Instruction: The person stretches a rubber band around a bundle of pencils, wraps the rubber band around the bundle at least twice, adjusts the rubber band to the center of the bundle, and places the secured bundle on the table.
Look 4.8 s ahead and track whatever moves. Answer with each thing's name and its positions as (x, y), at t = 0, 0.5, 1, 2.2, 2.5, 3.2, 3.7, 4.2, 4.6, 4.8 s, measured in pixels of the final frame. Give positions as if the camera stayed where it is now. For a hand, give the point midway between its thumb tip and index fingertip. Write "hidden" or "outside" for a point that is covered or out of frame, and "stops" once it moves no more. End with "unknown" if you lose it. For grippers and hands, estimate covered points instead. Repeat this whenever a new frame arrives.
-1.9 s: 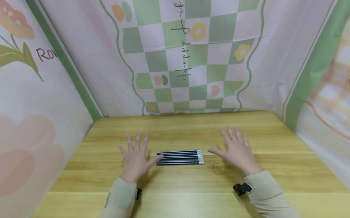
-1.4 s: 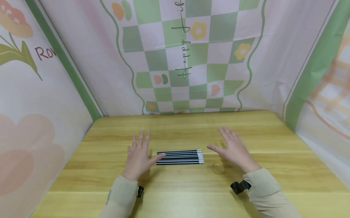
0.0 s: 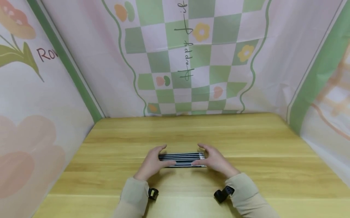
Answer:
left hand: (178, 153) (179, 158) (175, 159) (177, 161) (177, 162) stops
right hand: (202, 152) (202, 158) (203, 159) stops

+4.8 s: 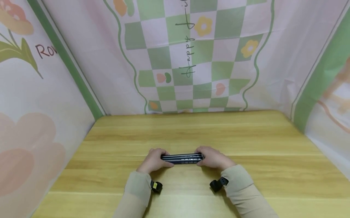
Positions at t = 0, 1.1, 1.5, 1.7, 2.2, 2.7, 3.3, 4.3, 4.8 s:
bundle of black pencils: (183, 159) (184, 159) (185, 155) (186, 152) (187, 148) (189, 150) stops
left hand: (180, 162) (179, 163) (180, 161) (180, 158) (182, 149) (187, 150) stops
right hand: (203, 160) (202, 160) (203, 156) (205, 153) (208, 147) (204, 149) (205, 150) (206, 150) (208, 149)

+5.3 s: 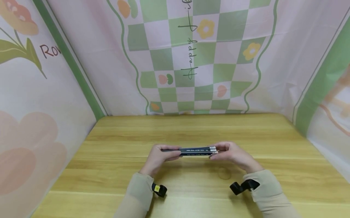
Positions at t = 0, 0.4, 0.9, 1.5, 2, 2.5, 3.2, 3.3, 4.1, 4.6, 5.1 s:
yellow rubber band: (224, 173) (224, 173) (224, 173) (220, 173) (219, 165) (216, 154) (216, 149) (215, 149) (210, 148) stops
right hand: (218, 153) (222, 160) (223, 167) (224, 167) (223, 159) (223, 149) (222, 142) (221, 141) (215, 146) (212, 149) (210, 149)

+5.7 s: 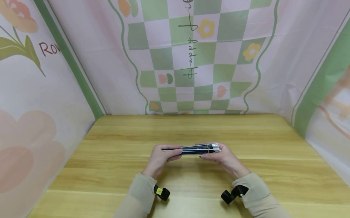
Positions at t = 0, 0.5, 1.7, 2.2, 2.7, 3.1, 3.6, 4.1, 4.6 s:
yellow rubber band: (208, 149) (207, 148) (204, 142) (204, 139) (205, 143) (204, 145) (205, 148) (206, 147) (208, 145)
left hand: (189, 149) (189, 148) (185, 144) (182, 143) (183, 144) (183, 144) (184, 146) (184, 145) (181, 144)
right hand: (209, 152) (210, 151) (214, 138) (217, 136) (214, 140) (213, 146) stops

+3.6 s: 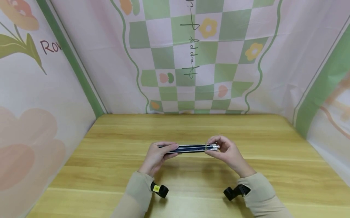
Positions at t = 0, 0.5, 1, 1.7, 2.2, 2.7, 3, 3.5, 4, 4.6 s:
bundle of black pencils: (189, 148) (189, 148) (191, 146) (193, 150) (192, 149) (192, 151) (193, 153) stops
left hand: (185, 145) (184, 145) (182, 143) (188, 148) (187, 147) (189, 148) (191, 149) stops
right hand: (215, 148) (212, 148) (214, 146) (210, 150) (214, 149) (210, 152) (210, 154) (210, 153) (210, 154) (208, 155)

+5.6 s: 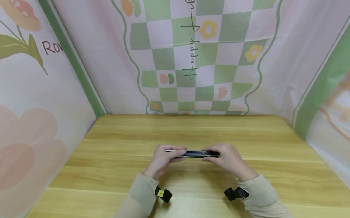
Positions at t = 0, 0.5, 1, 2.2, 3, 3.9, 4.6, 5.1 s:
yellow rubber band: (204, 154) (203, 155) (201, 155) (200, 156) (197, 151) stops
right hand: (209, 155) (205, 156) (203, 157) (204, 156) (211, 147) (211, 151) (213, 152) (215, 152)

